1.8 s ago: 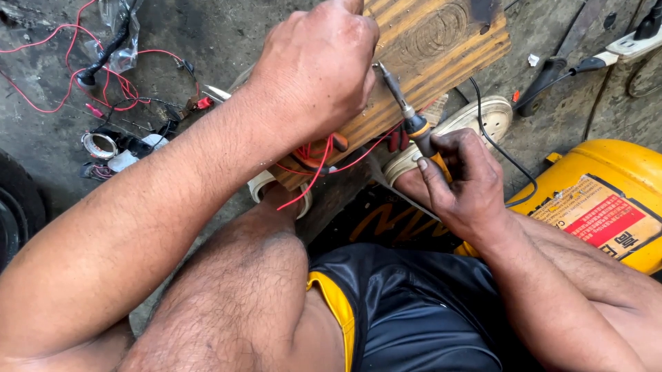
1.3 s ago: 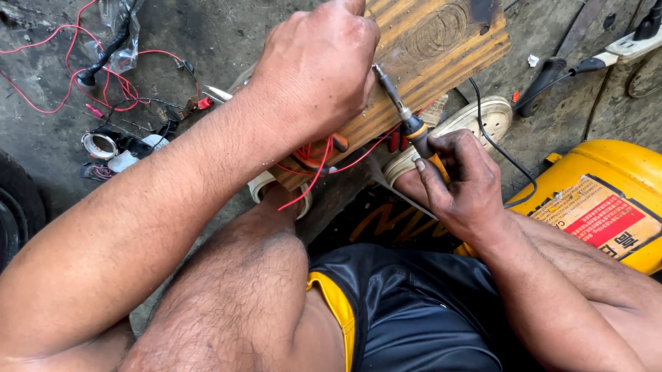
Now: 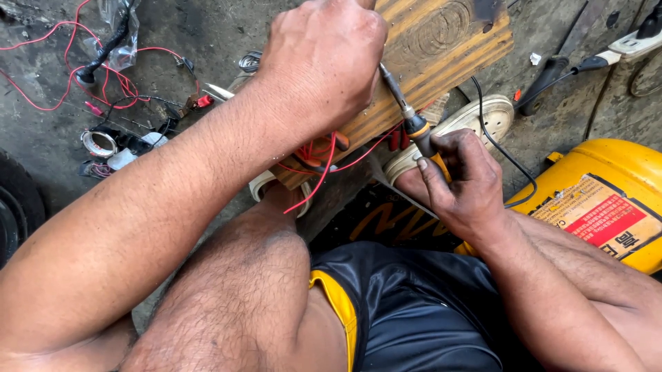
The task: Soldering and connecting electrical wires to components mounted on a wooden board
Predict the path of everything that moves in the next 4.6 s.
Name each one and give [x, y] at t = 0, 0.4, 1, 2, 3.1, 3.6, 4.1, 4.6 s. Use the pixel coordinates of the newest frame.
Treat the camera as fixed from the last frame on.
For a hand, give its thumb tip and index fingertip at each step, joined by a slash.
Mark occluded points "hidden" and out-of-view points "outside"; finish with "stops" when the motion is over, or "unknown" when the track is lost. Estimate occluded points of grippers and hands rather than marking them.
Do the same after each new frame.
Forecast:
orange and grey soldering iron: [416, 124] [446, 117] [572, 39] outside outside stops
black relay block with red wires: hidden hidden [338, 70] [336, 106] [215, 85] outside [395, 360] [432, 323]
short red wire: hidden hidden hidden hidden [299, 76] outside outside [597, 335]
bundle of silver solder wire: [249, 62] hidden hidden outside stops
left hand: [357, 54]/[351, 55] [388, 44]/[377, 32] unknown
right hand: [426, 161]/[438, 145] [442, 153]/[467, 133] [542, 83]/[576, 63] outside [338, 83]/[348, 68] outside outside outside

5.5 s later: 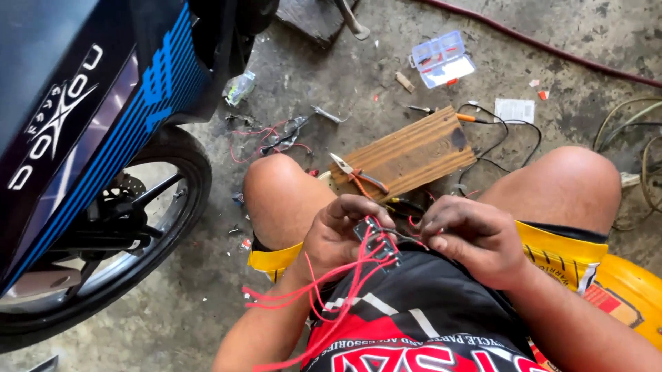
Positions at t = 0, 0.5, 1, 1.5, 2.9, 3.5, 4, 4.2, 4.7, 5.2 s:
black relay block with red wires: [376, 242] [390, 230] [386, 219] [377, 208] [417, 152] [420, 147] stops
short red wire: [414, 223] [420, 210] [426, 219] [419, 214] [449, 211] [421, 195] [425, 198] [426, 200] [415, 197] [404, 193]
left hand: [365, 258]/[374, 210] [375, 235]/[394, 193] [378, 241]/[386, 187] [388, 225]/[368, 189] [410, 151]/[434, 134] [399, 200]/[405, 179] [415, 190]/[417, 189] [411, 195]/[411, 194] [407, 214]/[407, 206] [400, 193]/[398, 192]
right hand: [429, 240]/[426, 236] [431, 235]/[432, 221] [434, 226]/[436, 216] [429, 239]/[432, 229] [447, 214]/[449, 208] [425, 202]/[429, 200] [428, 203]/[424, 198] [447, 198]/[448, 190] [414, 210]/[411, 206] [439, 175]/[449, 147]

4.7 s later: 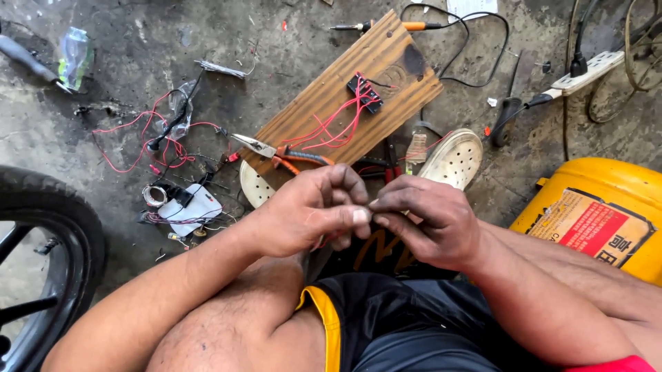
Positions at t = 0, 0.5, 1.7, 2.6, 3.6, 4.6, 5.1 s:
black relay block with red wires: [364, 94] [364, 94] [364, 94] [351, 97] [359, 88] [351, 101] [343, 95]
short red wire: [374, 202] [353, 207] [265, 96] [267, 108] [271, 105] hidden hidden
left hand: [368, 220]/[364, 202] [346, 211]/[344, 205] [337, 110]/[332, 110] [322, 163]/[334, 142] [334, 143]/[338, 137] [331, 111]/[322, 106] [359, 117]/[348, 102]
right hand: [377, 213]/[370, 209] [398, 134]/[404, 87] [363, 122]/[349, 63] [337, 105]/[345, 87] [348, 47]/[356, 40] [353, 130]/[354, 71] [362, 112]/[366, 107]

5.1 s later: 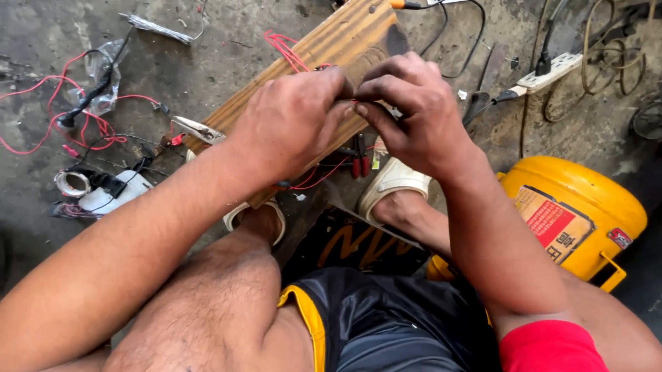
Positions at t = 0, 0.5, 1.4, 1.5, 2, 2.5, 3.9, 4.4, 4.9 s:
orange and grey soldering iron: [395, 4] [395, 4] [395, 4] [395, 4] [395, 4] [395, 4] [395, 4] outside [503, 63]
black relay block with red wires: [332, 83] [326, 76] [334, 96] [337, 95] [337, 103] [327, 94] [330, 80] stops
short red wire: hidden [333, 90] [165, 63] outside [154, 60] [258, 80] [268, 89] [248, 85] [264, 82]
left hand: [348, 110]/[337, 92] [334, 125]/[336, 99] [242, 86]/[237, 75] [198, 97]/[194, 73] [229, 89]/[211, 75] [323, 98]/[325, 91] [322, 100]/[327, 91] [299, 105]/[302, 91] [319, 92]/[323, 88]
right hand: [353, 105]/[357, 99] [350, 109]/[354, 115] [331, 121]/[323, 54] [336, 120]/[327, 65] [344, 128]/[334, 70] [334, 125]/[323, 63] [446, 32]/[457, 32] [390, 31]/[388, 19] [471, 155]/[461, 140]

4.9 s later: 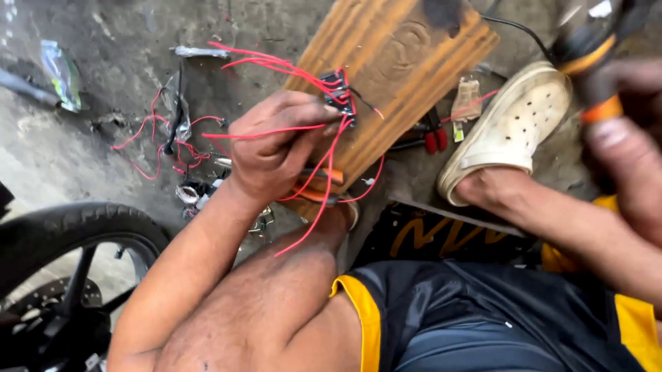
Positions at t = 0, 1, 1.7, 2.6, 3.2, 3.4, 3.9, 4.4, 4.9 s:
orange and grey soldering iron: [588, 57] [427, 163] [418, 167] [413, 162] stops
short red wire: [265, 133] [276, 130] [281, 136] stops
left hand: [328, 122]/[333, 115] [341, 117]/[339, 110] stops
right hand: [566, 156]/[555, 125] [447, 207]/[450, 172] [439, 211]/[445, 177] [437, 207]/[444, 176] [436, 205]/[443, 175] [435, 204]/[439, 174] stops

